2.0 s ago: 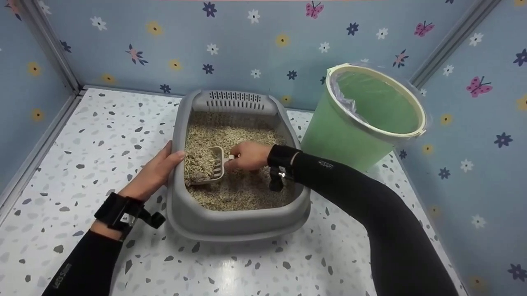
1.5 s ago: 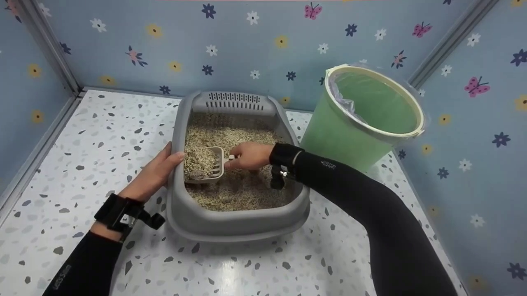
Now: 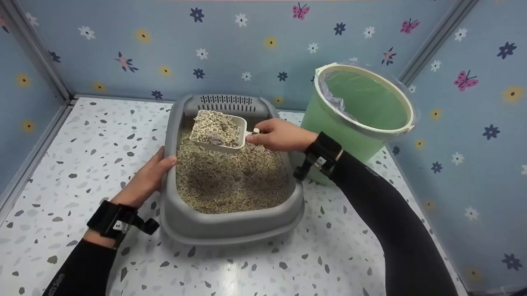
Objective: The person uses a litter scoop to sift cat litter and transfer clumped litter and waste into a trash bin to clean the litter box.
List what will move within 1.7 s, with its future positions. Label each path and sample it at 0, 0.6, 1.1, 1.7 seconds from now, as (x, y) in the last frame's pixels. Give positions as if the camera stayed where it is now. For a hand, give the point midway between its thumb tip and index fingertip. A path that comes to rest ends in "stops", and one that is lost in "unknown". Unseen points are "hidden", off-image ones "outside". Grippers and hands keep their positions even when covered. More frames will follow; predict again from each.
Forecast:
white slotted litter scoop: (221, 132) (231, 130) (232, 128) (241, 132)
right hand: (249, 139) (259, 138) (256, 138) (267, 139)

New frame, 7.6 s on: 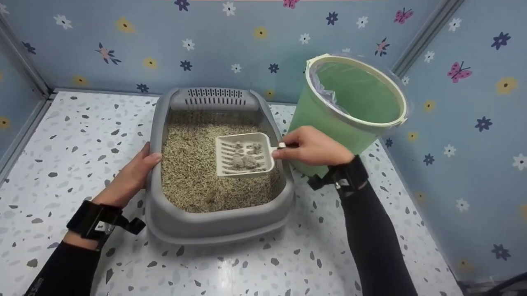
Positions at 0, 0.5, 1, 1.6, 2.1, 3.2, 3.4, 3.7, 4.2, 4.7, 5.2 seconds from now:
white slotted litter scoop: (245, 154) (235, 159) (237, 151) (244, 146) (243, 135) (301, 87) (333, 72) (351, 69) (357, 73) (356, 81) (355, 82)
right hand: (274, 154) (272, 155) (266, 148) (267, 146) (267, 138) (327, 106) (352, 96) (367, 94) (371, 95) (379, 95) (380, 98)

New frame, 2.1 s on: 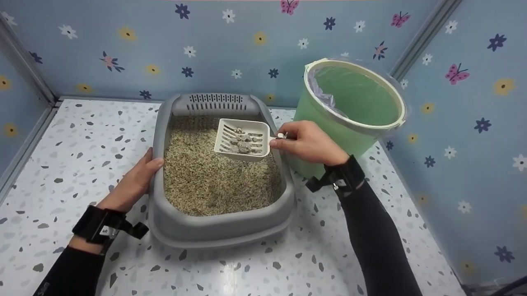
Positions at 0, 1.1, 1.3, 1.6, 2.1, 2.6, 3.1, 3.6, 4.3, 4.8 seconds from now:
white slotted litter scoop: (244, 139) (300, 91) (330, 77) (348, 73) (354, 77) (353, 84) (353, 85) (351, 70) (252, 139) (260, 150)
right hand: (267, 142) (325, 109) (349, 100) (365, 97) (369, 98) (376, 98) (378, 101) (370, 90) (272, 128) (256, 123)

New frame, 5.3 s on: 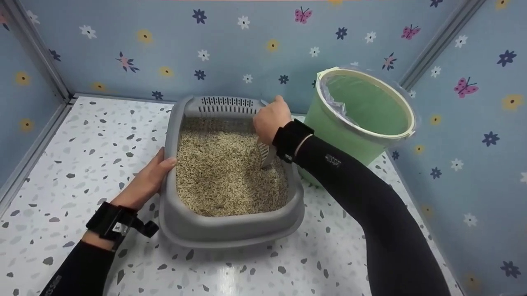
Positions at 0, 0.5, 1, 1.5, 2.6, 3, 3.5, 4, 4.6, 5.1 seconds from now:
white slotted litter scoop: (265, 152) (257, 146) (245, 146) (221, 153) (206, 157) (200, 155) (199, 156) (199, 157) (198, 157) (198, 153)
right hand: (261, 125) (262, 121) (255, 128) (226, 144) (218, 153) (220, 150) stops

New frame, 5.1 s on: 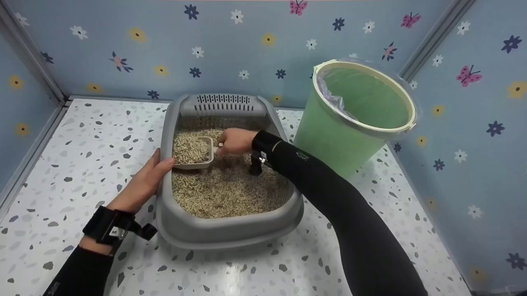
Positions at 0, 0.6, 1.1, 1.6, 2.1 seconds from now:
right hand: (217, 148) (216, 149) (213, 148) (218, 148) (227, 141)

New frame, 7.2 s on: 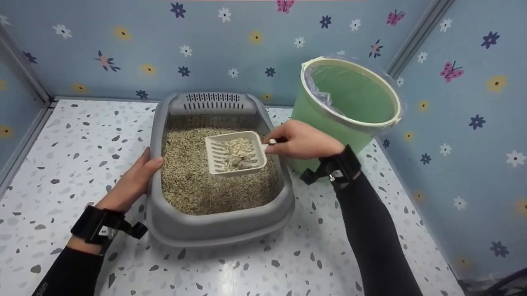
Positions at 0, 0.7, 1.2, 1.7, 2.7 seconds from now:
white slotted litter scoop: (237, 153) (229, 157) (248, 149) stops

